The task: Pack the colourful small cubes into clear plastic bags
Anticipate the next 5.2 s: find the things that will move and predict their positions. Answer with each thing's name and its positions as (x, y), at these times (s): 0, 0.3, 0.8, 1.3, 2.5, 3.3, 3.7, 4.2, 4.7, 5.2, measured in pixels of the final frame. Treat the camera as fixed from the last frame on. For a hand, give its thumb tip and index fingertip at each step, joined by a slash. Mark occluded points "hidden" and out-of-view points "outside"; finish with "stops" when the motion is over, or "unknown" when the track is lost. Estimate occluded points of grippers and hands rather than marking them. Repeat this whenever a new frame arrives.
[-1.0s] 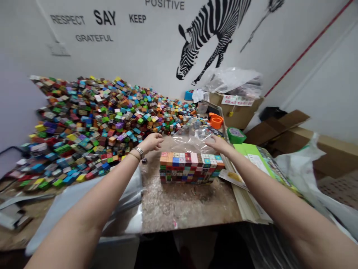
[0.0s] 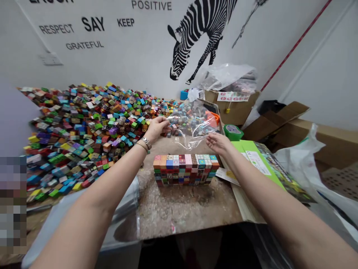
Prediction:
clear plastic bag: (190, 126) (192, 109) (213, 97) (220, 108) (217, 113) (209, 116) (205, 116) (203, 114) stops
left hand: (171, 121)/(169, 123) (164, 111)/(162, 112) (146, 130)/(154, 128) (158, 152)/(159, 144) (160, 154)/(162, 149) (155, 155)/(155, 154) (156, 158)/(157, 155) (156, 159)/(157, 155) (156, 160)/(158, 156) (156, 161)/(157, 158)
right hand: (207, 130)/(210, 134) (219, 116)/(223, 116) (235, 113)/(245, 112) (255, 133)/(261, 132) (259, 154)/(261, 154) (249, 154)/(250, 151) (247, 153)/(246, 150) (242, 151)/(244, 148) (239, 152)/(242, 148) (226, 138)/(224, 138)

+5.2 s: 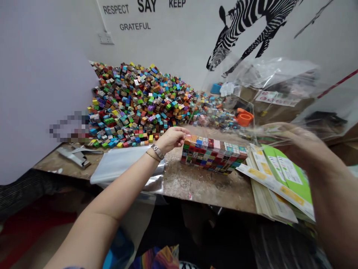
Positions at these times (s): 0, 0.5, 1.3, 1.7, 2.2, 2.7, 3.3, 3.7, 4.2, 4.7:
clear plastic bag: (246, 101) (249, 104) (243, 106) (242, 104) (240, 104) (239, 105) (236, 106) (235, 107) stops
left hand: (186, 138)/(189, 135) (188, 136)/(190, 134) (185, 137)/(188, 134) (186, 137)/(188, 134) (186, 136)/(187, 134) (184, 136)/(185, 132) (185, 138)/(183, 134) (185, 137)/(184, 135) (183, 138)/(184, 134) (187, 142)/(182, 143)
right hand: (267, 128)/(262, 130) (215, 122)/(214, 126) (202, 135)/(205, 136) (198, 136)/(203, 136) (198, 138)/(202, 141) (197, 138)/(201, 142) (194, 139)/(201, 141) (194, 139)/(200, 142) stops

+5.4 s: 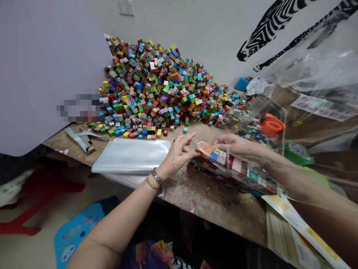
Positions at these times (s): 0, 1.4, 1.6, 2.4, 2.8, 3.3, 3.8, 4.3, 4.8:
clear plastic bag: (284, 120) (281, 123) (281, 125) (295, 125) (300, 123) (300, 126) (300, 126) (300, 128) (296, 131)
left hand: (199, 153)/(198, 135) (202, 154)/(206, 142) stops

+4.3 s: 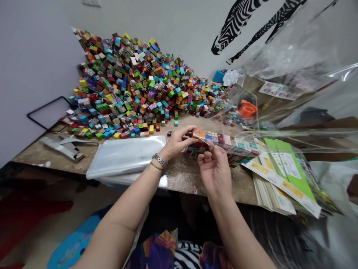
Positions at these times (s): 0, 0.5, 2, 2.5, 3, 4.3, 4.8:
clear plastic bag: (271, 102) (268, 105) (265, 148) (261, 173) (249, 186) (222, 193) (221, 189)
right hand: (215, 146)/(218, 148) (209, 143)/(212, 140) (197, 140)/(194, 140) (198, 142)/(199, 147) (196, 156)/(196, 157) (263, 144)/(261, 149) (252, 147)/(257, 150)

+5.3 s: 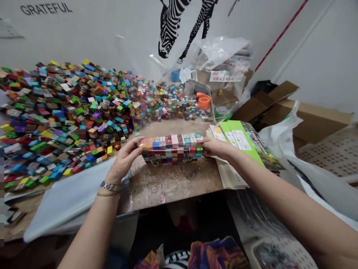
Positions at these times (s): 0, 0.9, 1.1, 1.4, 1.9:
clear plastic bag: (175, 112) (170, 131) (169, 131) (171, 126) (171, 131)
right hand: (192, 147)/(197, 149) (201, 158)/(199, 135) (195, 159)/(195, 135) (192, 152)/(194, 138) (188, 152)/(190, 143)

